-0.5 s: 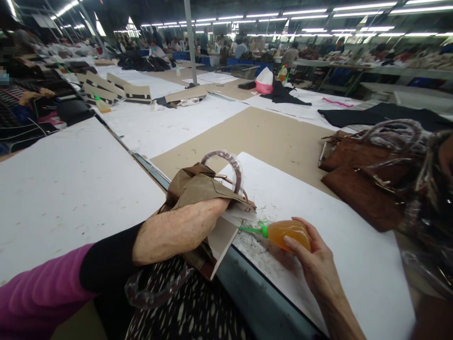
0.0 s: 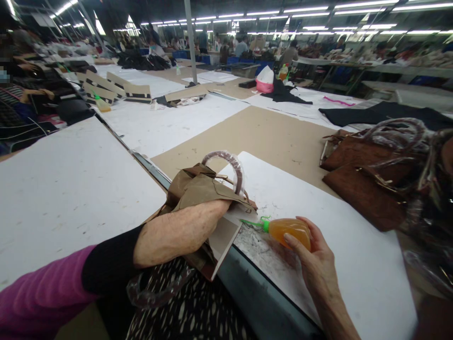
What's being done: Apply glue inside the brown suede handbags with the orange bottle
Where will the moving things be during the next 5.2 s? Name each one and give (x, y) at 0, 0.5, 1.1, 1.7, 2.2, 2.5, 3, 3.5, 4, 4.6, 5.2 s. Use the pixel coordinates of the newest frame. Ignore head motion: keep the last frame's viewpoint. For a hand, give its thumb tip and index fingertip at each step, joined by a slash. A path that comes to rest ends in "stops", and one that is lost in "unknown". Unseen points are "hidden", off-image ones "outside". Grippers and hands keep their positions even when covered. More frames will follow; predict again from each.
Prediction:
orange glue bottle with green nozzle: (288, 232) (287, 239) (285, 250) (280, 268) (282, 279) (282, 279) (281, 281) (277, 290) (283, 275) (285, 247) (279, 283)
right hand: (287, 233)/(298, 219) (286, 238)/(292, 224) (285, 248)/(289, 233) (280, 270)/(284, 245) (283, 282)/(285, 255) (284, 277)/(283, 255) (286, 274)/(281, 260) (280, 283)/(280, 265) (279, 279)/(295, 255) (280, 252)/(298, 234) (280, 277)/(284, 259)

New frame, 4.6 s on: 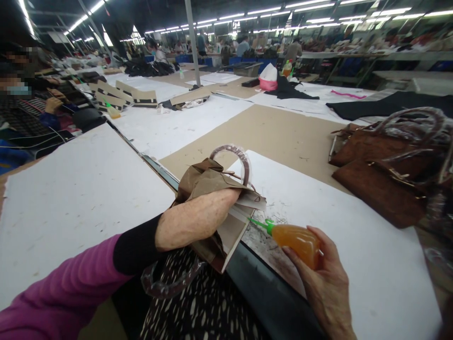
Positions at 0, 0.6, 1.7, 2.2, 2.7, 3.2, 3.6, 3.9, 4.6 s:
brown suede handbag: (213, 210) (213, 211) (223, 175) (233, 186) (248, 203) (259, 209) (255, 198) stops
orange glue bottle with green nozzle: (294, 243) (289, 278) hidden outside (330, 146) (407, 161) (361, 157) (364, 148) (356, 149)
left hand: (214, 214)/(238, 200) (216, 214)/(239, 200) (228, 159)/(248, 155) unknown
right hand: (289, 248)/(307, 230) (289, 271)/(294, 255) unknown

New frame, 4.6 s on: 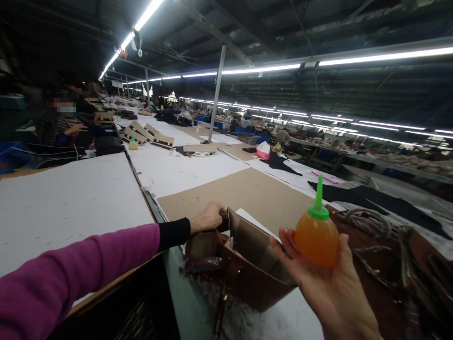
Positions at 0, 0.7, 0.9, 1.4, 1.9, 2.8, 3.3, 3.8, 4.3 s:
brown suede handbag: (242, 261) (247, 257) (246, 258) (247, 254) (221, 264) (225, 276) stops
orange glue bottle with green nozzle: (316, 237) (317, 236) (317, 236) (340, 261) (366, 322) (365, 299) (359, 308) (357, 308) (356, 316)
left hand: (219, 224)/(225, 224) (239, 227)/(232, 217) (234, 225)/(232, 224) (243, 209)/(247, 208) (255, 229)/(256, 227) (262, 245)/(265, 241) (261, 246)/(265, 241) (262, 248)/(263, 245) (264, 250)/(265, 248)
right hand: (336, 231)/(311, 226) (334, 229)/(311, 224) (332, 229)/(310, 224) (364, 255)/(329, 244) (370, 319)/(361, 294) (357, 305)/(379, 276) (354, 313)/(374, 289) (354, 314)/(373, 288) (352, 326)/(366, 293)

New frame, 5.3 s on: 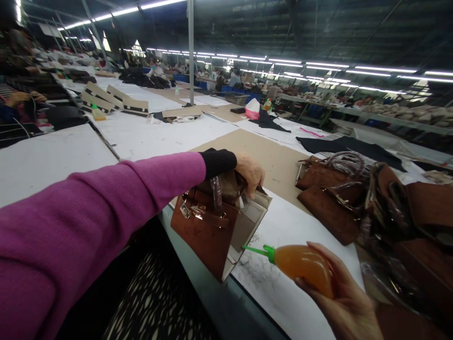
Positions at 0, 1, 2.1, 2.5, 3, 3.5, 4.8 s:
brown suede handbag: (217, 222) (222, 185) (207, 209) (206, 211) (205, 213) stops
orange glue bottle with green nozzle: (302, 266) (296, 255) (273, 224) (272, 223) (272, 232) (271, 237) (267, 245)
left hand: (252, 200)/(251, 197) (249, 178)/(248, 179) (223, 201)/(227, 204) (224, 203)/(226, 205) (221, 204)/(226, 206) (220, 208)/(225, 208) (220, 209)/(225, 208)
right hand: (298, 275)/(311, 248) (300, 253)/(302, 238) (272, 225)/(280, 214) (271, 223)/(280, 213) (271, 228)/(276, 223) (270, 233)/(275, 227) (266, 240)/(272, 232)

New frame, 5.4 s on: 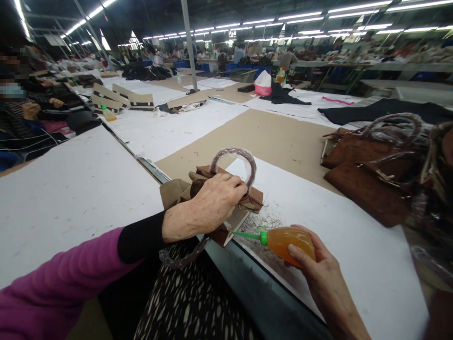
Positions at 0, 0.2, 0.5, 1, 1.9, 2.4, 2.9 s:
orange glue bottle with green nozzle: (290, 244) (288, 245) (295, 245) (287, 252) (289, 255) (285, 261) (282, 262)
right hand: (290, 242)/(293, 228) (290, 241)/(292, 229) (294, 239)/(294, 230) (288, 247)/(287, 235) (289, 249)/(286, 238) (287, 253)/(281, 246) (284, 255)/(277, 248)

